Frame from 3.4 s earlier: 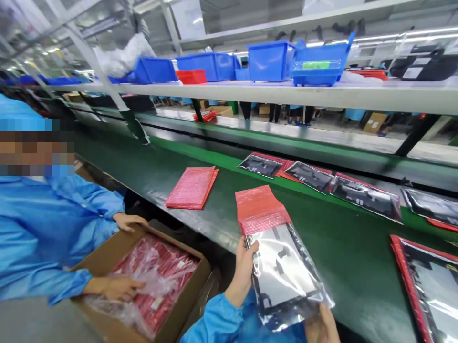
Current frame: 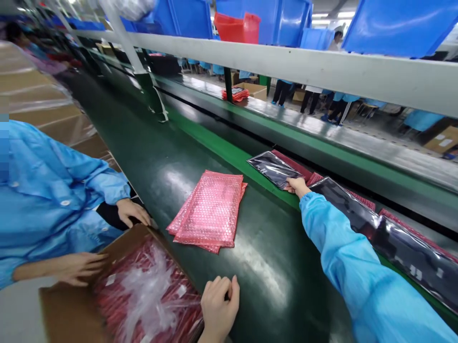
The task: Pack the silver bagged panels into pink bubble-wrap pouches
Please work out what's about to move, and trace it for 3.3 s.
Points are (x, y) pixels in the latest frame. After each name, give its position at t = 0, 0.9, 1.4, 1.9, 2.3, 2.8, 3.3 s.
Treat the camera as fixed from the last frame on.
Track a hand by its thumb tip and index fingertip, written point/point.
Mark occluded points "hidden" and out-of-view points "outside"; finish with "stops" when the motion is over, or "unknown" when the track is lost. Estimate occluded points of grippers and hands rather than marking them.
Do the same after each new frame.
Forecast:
silver bagged panel: hidden (330, 298) outside outside outside (344, 333) outside
pink bubble-wrap pouch: hidden (286, 289) (307, 288) (289, 271) (282, 266) (275, 258) (290, 280)
left hand: (233, 276)/(230, 303) (280, 261)/(278, 263) (285, 299)/(278, 275) (289, 285)/(287, 290) (285, 300)/(288, 301) (274, 319)/(270, 324) outside

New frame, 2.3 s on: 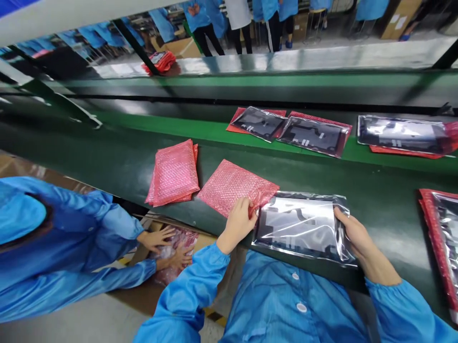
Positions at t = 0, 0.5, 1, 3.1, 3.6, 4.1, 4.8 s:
silver bagged panel: (302, 227) (301, 212) (310, 215) hidden hidden hidden hidden
pink bubble-wrap pouch: (236, 191) (234, 188) (243, 194) (167, 169) (169, 177) stops
silver bagged panel: (258, 123) (258, 123) (258, 123) hidden (235, 122) (238, 120) (244, 137)
left hand: (252, 210)/(252, 210) (248, 224)/(248, 228) (276, 228)/(273, 240) (84, 172)/(101, 190) (196, 217)/(204, 232) (217, 215)/(226, 227) (221, 187)/(226, 190)
right hand: (328, 210)/(326, 212) (332, 195)/(328, 201) (340, 205)/(332, 209) (167, 135)/(179, 152) (231, 142)/(235, 146) (239, 122)/(243, 124) (244, 138)/(246, 144)

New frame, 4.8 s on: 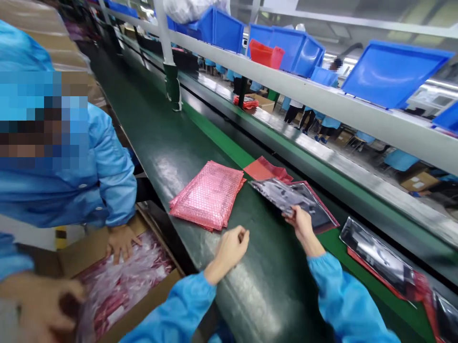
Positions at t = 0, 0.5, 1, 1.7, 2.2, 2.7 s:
silver bagged panel: (282, 195) (295, 269) outside outside (325, 337) outside
pink bubble-wrap pouch: (266, 171) (251, 161) (259, 200) (239, 228) (245, 234) (249, 239)
left hand: (245, 232)/(246, 238) (275, 182)/(273, 177) (263, 218)/(267, 211) (253, 293)/(260, 288) (255, 307)/(249, 319) (266, 309)/(259, 293)

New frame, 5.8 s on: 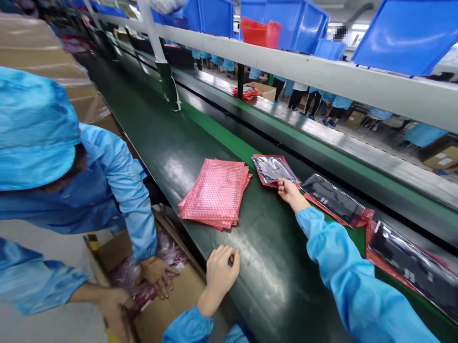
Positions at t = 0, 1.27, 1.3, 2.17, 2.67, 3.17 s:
silver bagged panel: (276, 170) outside outside outside (353, 309) hidden
pink bubble-wrap pouch: (266, 179) (302, 248) (304, 248) (290, 241) (284, 238) (291, 250)
left hand: (237, 249)/(235, 264) (292, 250)/(287, 237) (298, 263)/(294, 250) (280, 277)/(287, 278) (276, 282)/(270, 288) (300, 309)/(287, 287)

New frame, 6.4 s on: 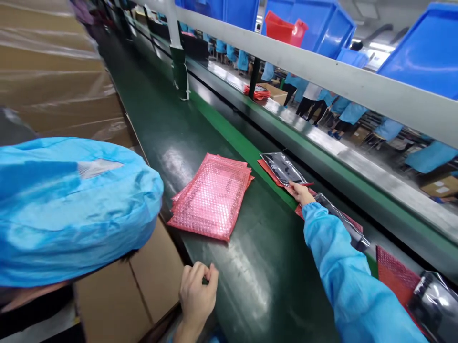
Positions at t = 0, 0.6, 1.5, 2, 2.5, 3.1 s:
silver bagged panel: hidden (299, 284) (337, 295) outside outside outside
pink bubble-wrap pouch: hidden (271, 283) (270, 289) (269, 292) (273, 285) (275, 256)
left hand: (211, 265)/(209, 286) (280, 265)/(277, 279) unknown

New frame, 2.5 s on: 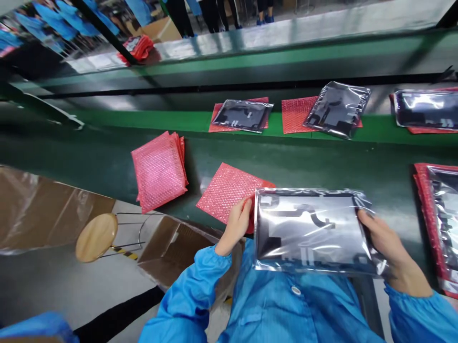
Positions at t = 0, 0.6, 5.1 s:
silver bagged panel: (313, 231) (305, 205) hidden
pink bubble-wrap pouch: (233, 195) (237, 179) (154, 162)
silver bagged panel: (243, 114) (243, 114) (371, 207)
left hand: (252, 198)/(253, 210) (247, 214)/(245, 208) (215, 181)/(205, 177)
right hand: (353, 216)/(356, 221) (331, 191)/(329, 198) (400, 219)/(403, 214)

